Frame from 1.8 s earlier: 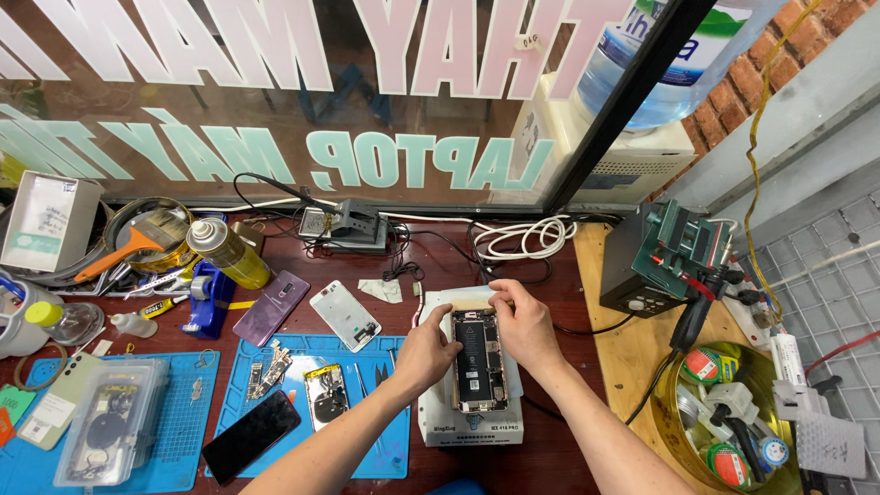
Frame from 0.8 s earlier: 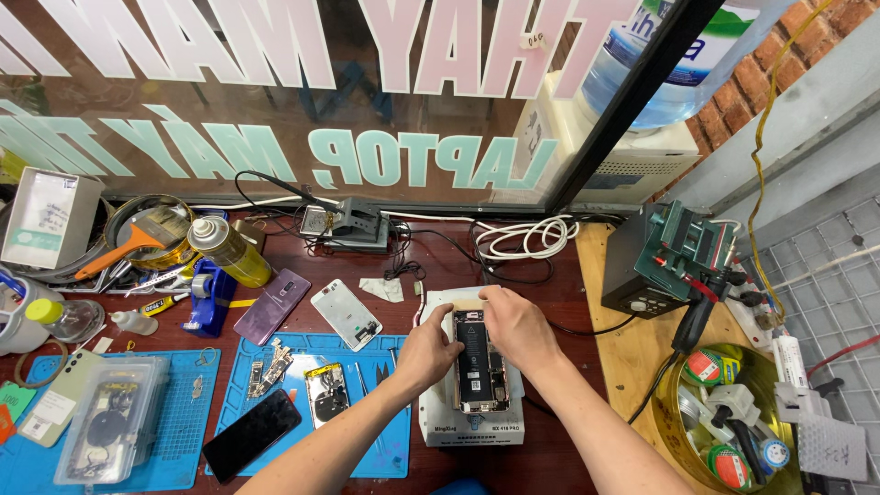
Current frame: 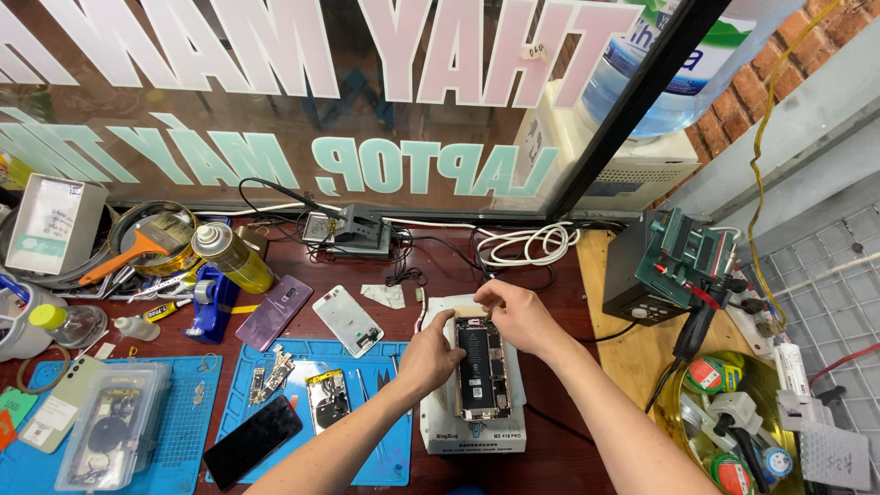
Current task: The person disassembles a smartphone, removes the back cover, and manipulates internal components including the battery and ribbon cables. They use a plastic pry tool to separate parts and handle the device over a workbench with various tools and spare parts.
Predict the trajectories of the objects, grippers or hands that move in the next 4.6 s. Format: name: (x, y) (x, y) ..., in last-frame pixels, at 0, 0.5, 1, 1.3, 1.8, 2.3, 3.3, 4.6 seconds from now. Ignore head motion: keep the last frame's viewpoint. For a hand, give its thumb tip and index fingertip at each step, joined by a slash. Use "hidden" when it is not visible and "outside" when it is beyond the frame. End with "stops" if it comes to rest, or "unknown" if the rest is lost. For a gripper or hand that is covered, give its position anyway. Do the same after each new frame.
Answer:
left hand: (462, 355)/(450, 310) (460, 354)/(450, 310) (460, 355)/(455, 315) (458, 355)/(451, 317) (460, 357)/(444, 310) (463, 357)/(432, 312) (434, 320)/(434, 318) (456, 333)/(442, 284)
right hand: (492, 305)/(482, 297) (491, 297)/(487, 288) (474, 303)/(470, 291) (456, 304)/(454, 296) (452, 300)/(439, 294) (462, 298)/(447, 286) (487, 302)/(474, 295) (481, 318)/(482, 301)

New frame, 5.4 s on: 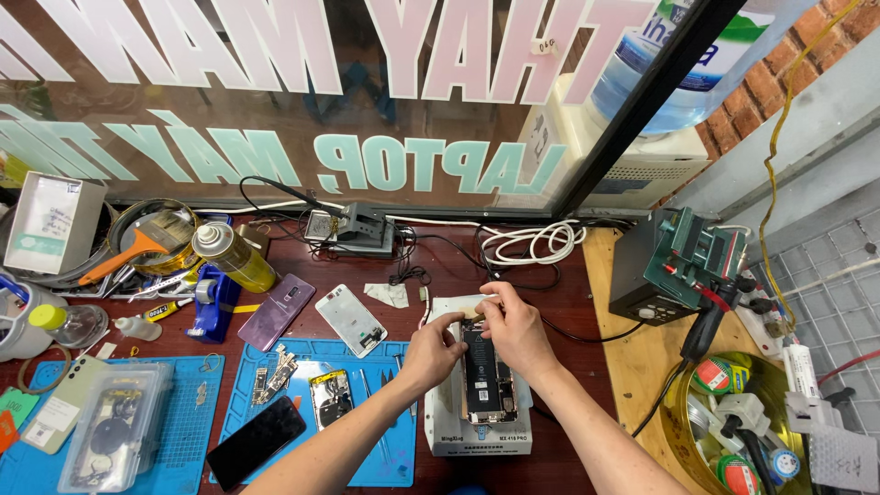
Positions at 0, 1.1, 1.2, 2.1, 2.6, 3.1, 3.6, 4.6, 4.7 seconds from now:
small brass screwdriver: (481, 312) hidden hidden hidden hidden (477, 319) (514, 309) (538, 353) (540, 354)
left hand: (464, 348)/(462, 314) (463, 347)/(461, 315) (465, 341)/(462, 318) (461, 335)/(460, 322) (464, 333)/(463, 319) (465, 333)/(461, 324) (443, 329)/(440, 328) (493, 399)/(504, 367) (493, 400)/(503, 377)
right hand: (486, 302)/(482, 292) (472, 305)/(476, 300) (464, 310)/(477, 313) (465, 314)/(451, 310) (470, 313)/(460, 306) (484, 313)/(468, 301) (521, 300)/(518, 287) (541, 337)/(538, 315) (541, 342)/(539, 320)

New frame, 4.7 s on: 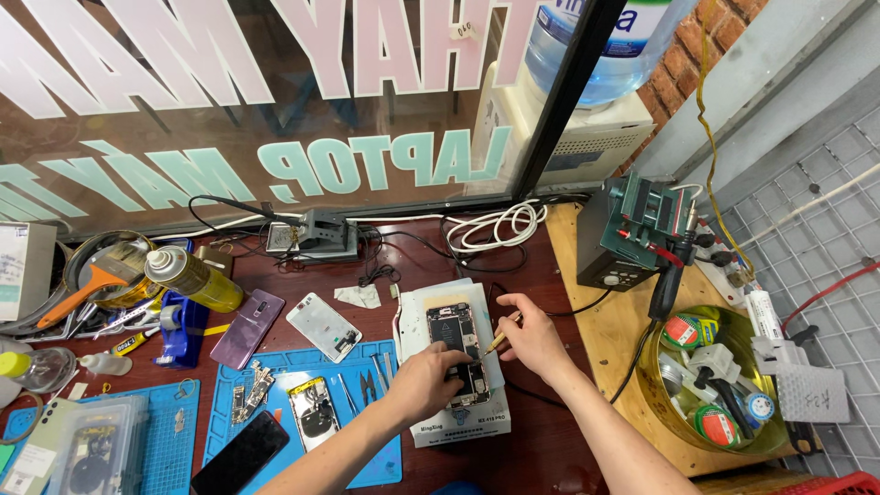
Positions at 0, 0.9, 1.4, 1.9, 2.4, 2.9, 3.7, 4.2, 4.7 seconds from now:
small brass screwdriver: (502, 334) (503, 342) (504, 330) (491, 334) hidden hidden hidden hidden (486, 311)
left hand: (460, 385)/(468, 362) (458, 371)/(455, 367) (459, 373)/(455, 368) (465, 369)/(456, 346) (471, 357)/(461, 336) (464, 352)/(459, 333) (463, 359)/(468, 335) (466, 358)/(469, 336) (446, 332)/(447, 332)
right hand: (502, 323)/(498, 302) (504, 329)/(498, 309) (507, 317)/(506, 301) (496, 319)/(497, 302) (476, 327)/(473, 316) (479, 324)/(466, 317) (472, 330)/(460, 322) (481, 339)/(459, 330) (486, 307)/(477, 295)

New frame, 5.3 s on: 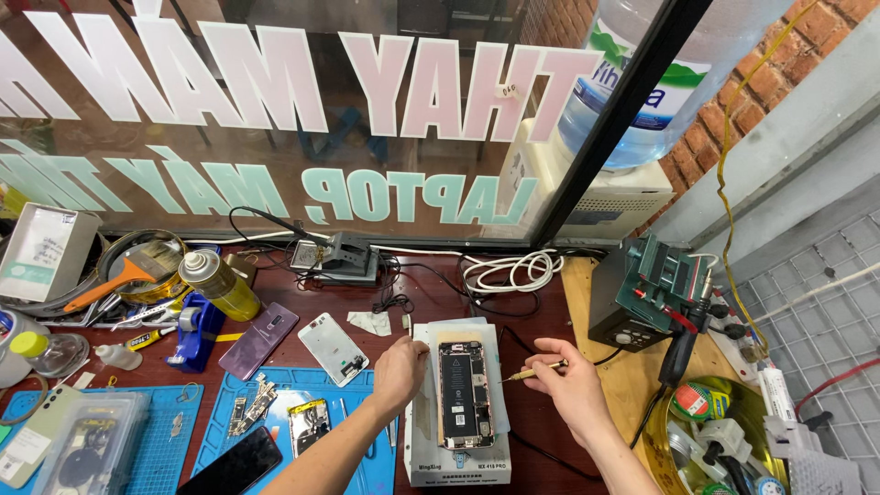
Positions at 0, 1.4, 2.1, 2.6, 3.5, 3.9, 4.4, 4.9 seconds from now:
opened smartphone with exposed battery: (465, 395) (470, 393) (451, 383) (436, 381) (306, 461) (272, 438) (158, 423) (105, 392)
small brass screwdriver: (533, 371) (498, 375) (483, 383) hidden hidden hidden (395, 431) (395, 431)
left hand: (423, 352)/(425, 351) (463, 400)/(440, 383) (442, 360)/(456, 364) (430, 355)/(449, 357) (306, 422)/(319, 450) (273, 406)/(292, 427) (141, 392)/(176, 401) (99, 360)/(132, 375)
right hand: (536, 360)/(534, 343) (493, 394)/(493, 376) (464, 388)/(461, 377) (469, 364)/(455, 361) (378, 427)/(374, 410) (338, 415)/(348, 403) (229, 431)/(228, 415) (202, 425)/(202, 424)

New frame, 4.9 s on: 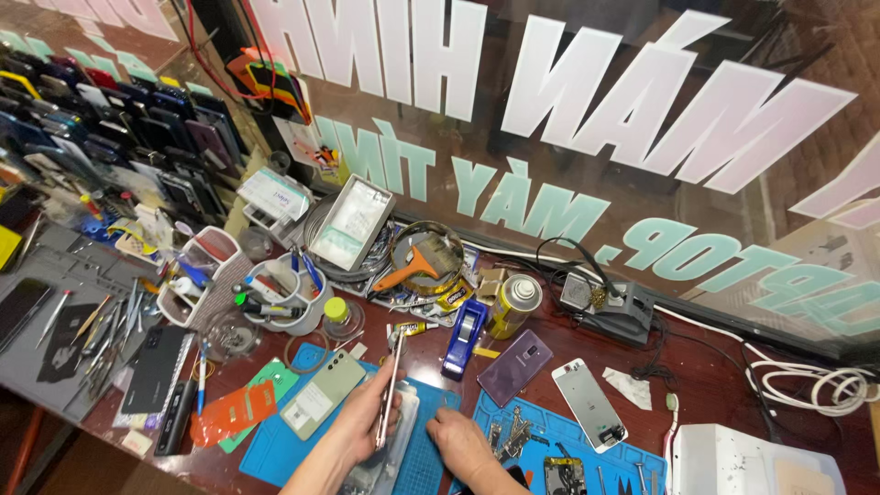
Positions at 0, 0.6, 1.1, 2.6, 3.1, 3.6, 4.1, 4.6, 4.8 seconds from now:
opened smartphone with exposed battery: (389, 389) (388, 385) (536, 425) (796, 488) (806, 494) outside (766, 482) (759, 478) (753, 475)
left hand: (390, 358)/(406, 377) (390, 361)/(404, 377) (558, 412)/(551, 417) (847, 482)/(811, 473) (864, 492)/(819, 481) outside/(795, 485) (813, 485)/(778, 470) (784, 481)/(765, 463) (773, 478)/(760, 460)
right hand: (439, 434)/(438, 433) (416, 425)/(415, 423) (599, 410)/(592, 403) outside outside outside outside outside outside

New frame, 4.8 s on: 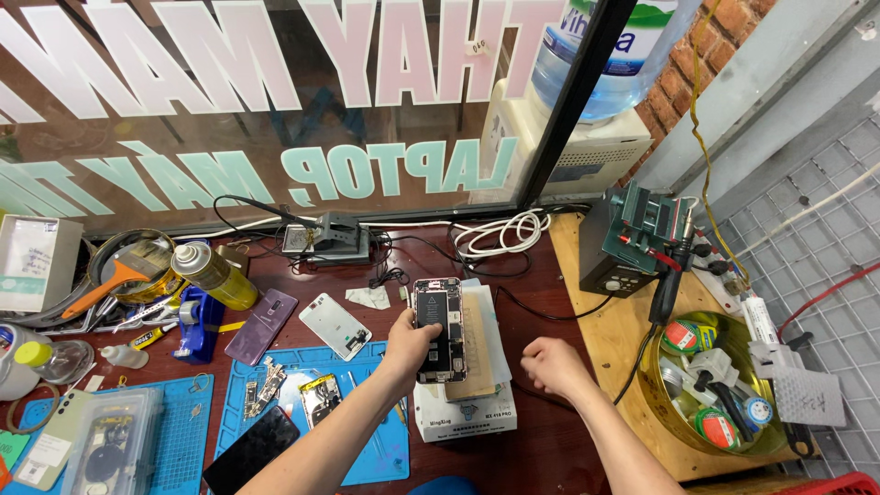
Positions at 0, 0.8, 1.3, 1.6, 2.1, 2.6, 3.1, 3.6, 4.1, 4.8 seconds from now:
opened smartphone with exposed battery: (440, 330) (467, 337) stops
flat silver metal pry tool: hidden hidden (389, 377) (389, 377) (389, 377) (429, 342) (476, 302) (511, 325) (497, 326) (514, 327)
left hand: (439, 326)/(437, 316) (460, 346)/(453, 334) (369, 314)/(371, 319) (305, 354)/(303, 358) (370, 362)/(368, 361) (394, 360)/(389, 361) (473, 309)/(472, 311) (482, 377)/(485, 347) stops
right hand: (524, 360)/(523, 361) (496, 310)/(496, 305) (387, 319)/(389, 306) (378, 352)/(376, 347) (408, 336)/(405, 331) (441, 331)/(436, 324) (473, 327)/(473, 324) (501, 326)/(495, 324) (492, 326)/(491, 322) (510, 324)/(504, 322)

